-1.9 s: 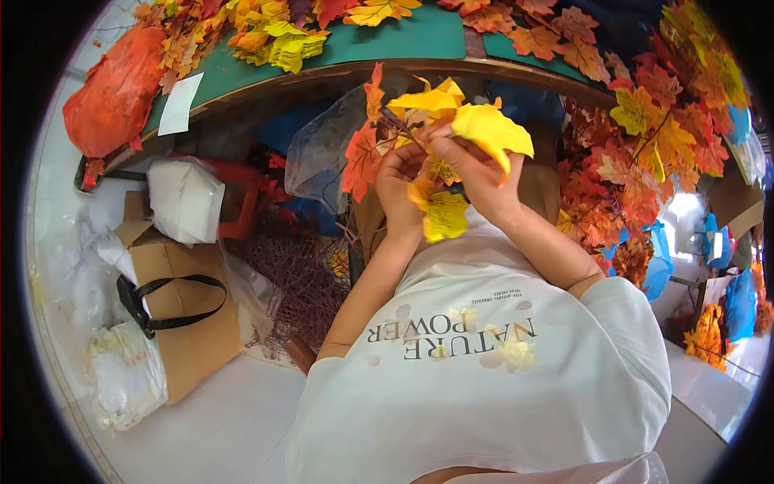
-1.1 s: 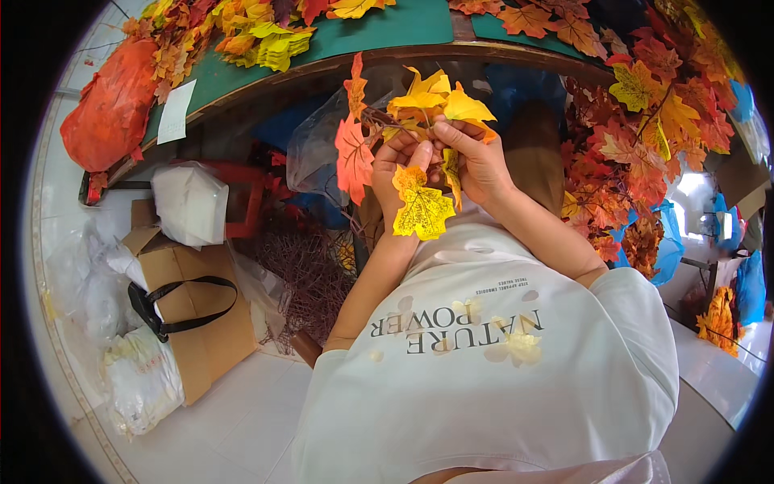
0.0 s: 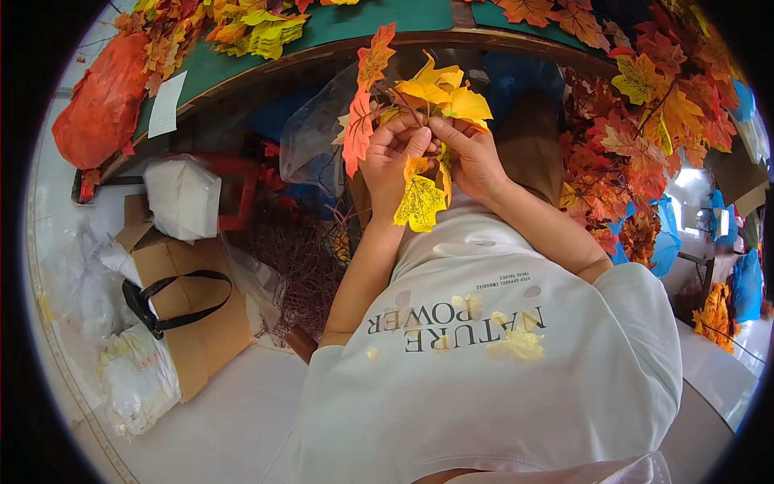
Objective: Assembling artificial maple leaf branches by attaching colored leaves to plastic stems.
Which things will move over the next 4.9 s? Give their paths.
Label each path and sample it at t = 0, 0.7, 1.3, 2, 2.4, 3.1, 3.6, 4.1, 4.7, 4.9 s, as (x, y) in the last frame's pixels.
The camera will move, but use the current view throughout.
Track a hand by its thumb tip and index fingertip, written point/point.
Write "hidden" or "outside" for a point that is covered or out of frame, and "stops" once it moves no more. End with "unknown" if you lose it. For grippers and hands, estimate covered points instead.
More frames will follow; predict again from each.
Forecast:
yellow-green speckled leaf sprig: (438, 163) (436, 163) (441, 162) (443, 162) (444, 161) (442, 160) (443, 161) (440, 167) (452, 177) (451, 176)
coral, orange and yellow leaf sprig: (365, 103) (362, 99) (364, 96) (365, 100) (366, 98) (367, 100) (368, 101) (353, 114) (362, 123) (363, 123)
right hand: (438, 120)/(431, 114) (445, 111)/(430, 109) (448, 114)/(431, 110) (447, 113)/(433, 113) (450, 115)/(435, 113) (447, 114)/(436, 113) (448, 118)/(437, 116) (448, 122)/(430, 121) (446, 126)/(433, 131) (448, 125)/(433, 130)

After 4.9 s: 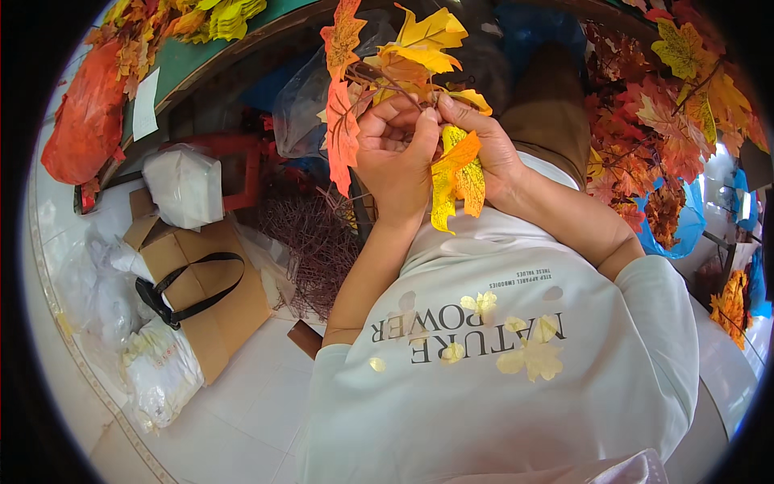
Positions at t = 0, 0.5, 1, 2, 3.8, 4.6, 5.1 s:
yellow-green speckled leaf sprig: (457, 155) (456, 154) (454, 154) (455, 152) (453, 150) (452, 149) (432, 150)
coral, orange and yellow leaf sprig: (341, 99) (341, 98) (340, 98) (346, 95) (344, 91) (354, 86) (331, 90)
left hand: (431, 111)/(412, 100) (430, 111)/(413, 98) (428, 110)/(412, 98) (428, 110)/(411, 99) (427, 110)/(414, 96) (430, 108)/(421, 95) (411, 105)/(407, 98)
right hand: (450, 92)/(432, 98) (446, 92)/(433, 103) (447, 93)/(429, 100) (444, 97)/(428, 105) (446, 95)/(433, 101) (448, 97)/(436, 106) (431, 106)/(426, 105)

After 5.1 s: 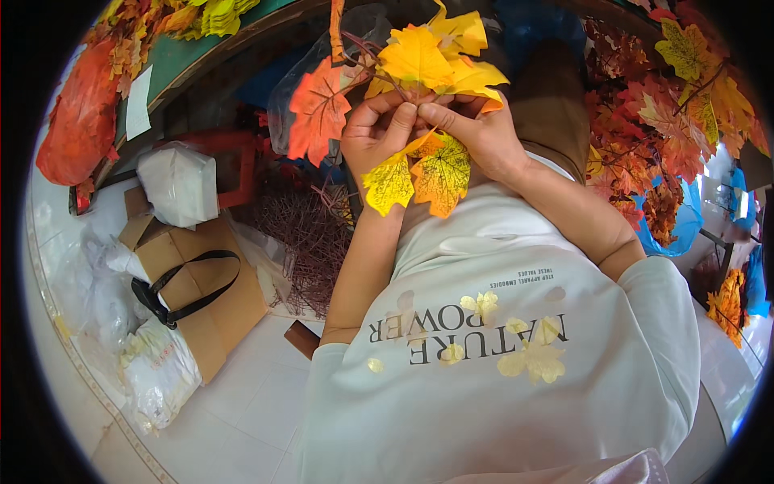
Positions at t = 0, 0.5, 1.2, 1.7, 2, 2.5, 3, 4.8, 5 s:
long artificial maple branch with brown stem: (373, 75) (379, 49) (356, 59) (438, 52) (450, 53) (446, 55) (398, 63) (316, 70) (314, 76)
yellow-green speckled leaf sprig: (429, 148) (415, 101) (625, 13) hidden hidden hidden hidden hidden hidden
coral, orange and yellow leaf sprig: (327, 87) (345, 24) (310, 61) (433, 12) (476, 17) (481, 21) (399, 23) (259, 44) (257, 51)
left hand: (408, 103)/(404, 95) (407, 104)/(404, 94) (411, 106)/(403, 89) (453, 125)/(455, 97) (436, 110)/(434, 100) (448, 125)/(453, 114) (430, 112)/(435, 92) (267, 131)/(272, 108) (264, 133)/(269, 110)
right hand: (429, 103)/(424, 103) (429, 92)/(420, 89) (589, 1)/outside unknown

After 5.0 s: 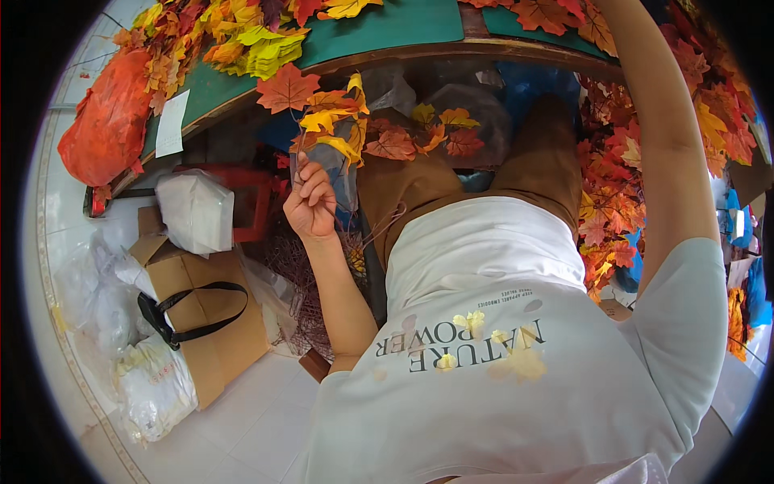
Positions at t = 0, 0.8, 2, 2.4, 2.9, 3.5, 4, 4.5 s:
long artificial maple branch with brown stem: (345, 127) (351, 150) (439, 137) (455, 129) (458, 130) (461, 126) (459, 131) (467, 127)
coral, orange and yellow leaf sprig: (296, 97) (297, 154) (359, 164) (370, 153) (367, 146) (369, 146) (372, 139) (372, 139)
left hand: (297, 174)/(303, 153) (307, 203)/(311, 194) (329, 191)/(325, 185) (336, 183)/(333, 177) (342, 178)/(340, 176) (341, 176)/(338, 172) (343, 173)/(342, 171) (350, 172)/(348, 169)

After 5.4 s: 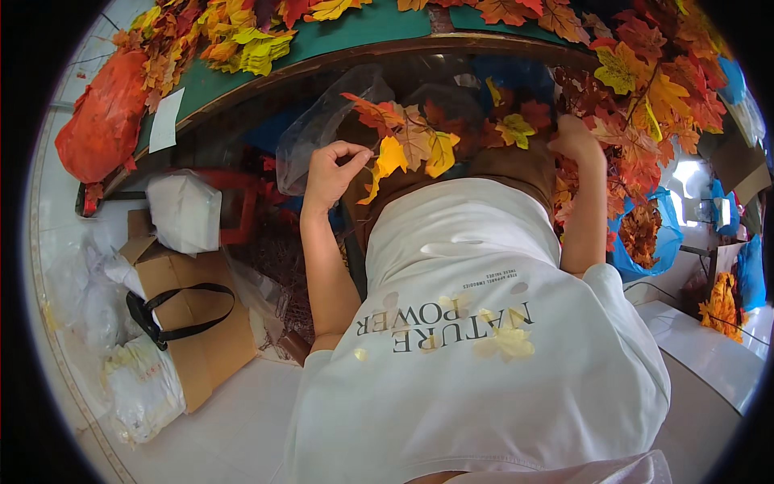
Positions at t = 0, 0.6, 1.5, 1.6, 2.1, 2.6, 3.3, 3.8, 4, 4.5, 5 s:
long artificial maple branch with brown stem: (423, 136) (420, 141) (411, 121) (416, 117) (412, 115) (411, 112) (406, 115) (398, 103) (356, 106) (363, 116) (367, 116)
coral, orange and yellow leaf sprig: (380, 127) (399, 110) (395, 122) (397, 111) outside outside outside hidden hidden hidden hidden
red-edged orange leaf sprig: hidden hidden hidden hidden hidden outside outside outside (414, 68) (380, 94) (384, 88)
left hand: (367, 154)/(368, 152) (404, 153)/(401, 147) (402, 133)/(403, 126) (402, 134)/(401, 129) (397, 135)/(396, 132) (394, 134)/(395, 130) (390, 136)/(390, 125) (386, 130)/(382, 121) (376, 127)/(369, 116) (384, 131)/(375, 120) (387, 131)/(378, 120)
right hand: (548, 135)/(552, 114) (412, 132)/(411, 125) (412, 133)/(414, 125) (414, 131)/(412, 122) outside outside outside outside (417, 76)/(415, 62) (399, 115)/(395, 112) (403, 115)/(399, 109)

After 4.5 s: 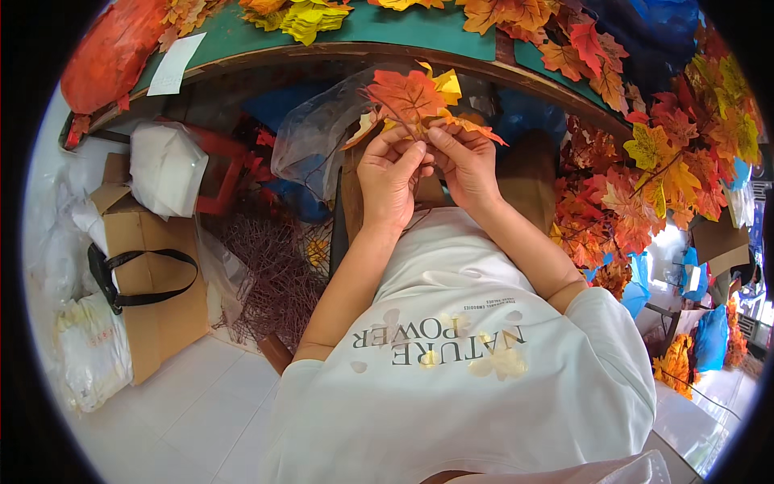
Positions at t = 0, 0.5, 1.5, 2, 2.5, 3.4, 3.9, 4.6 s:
long artificial maple branch with brown stem: (402, 121) (405, 122) (399, 124) (418, 113) (411, 110) (398, 124) (393, 115) (377, 121)
red-edged orange leaf sprig: (423, 103) (429, 98) (346, 111) (399, 97) (403, 80) (380, 95) (365, 84) (342, 94)
red and dark purple leaf sprig: outside outside outside outside outside outside outside (423, 90)
left hand: (421, 144)/(413, 129) (423, 144)/(416, 129) (341, 145)/(353, 139) (381, 137)/(385, 117) (406, 142)/(405, 114) (419, 156)/(426, 146) (410, 141)/(413, 125) (411, 144)/(407, 127)
right hand: (439, 131)/(435, 126) (442, 132)/(439, 124) (368, 203)/(368, 151) (404, 148)/(402, 132) (433, 127)/(426, 114) outside outside (431, 128)/(435, 126)

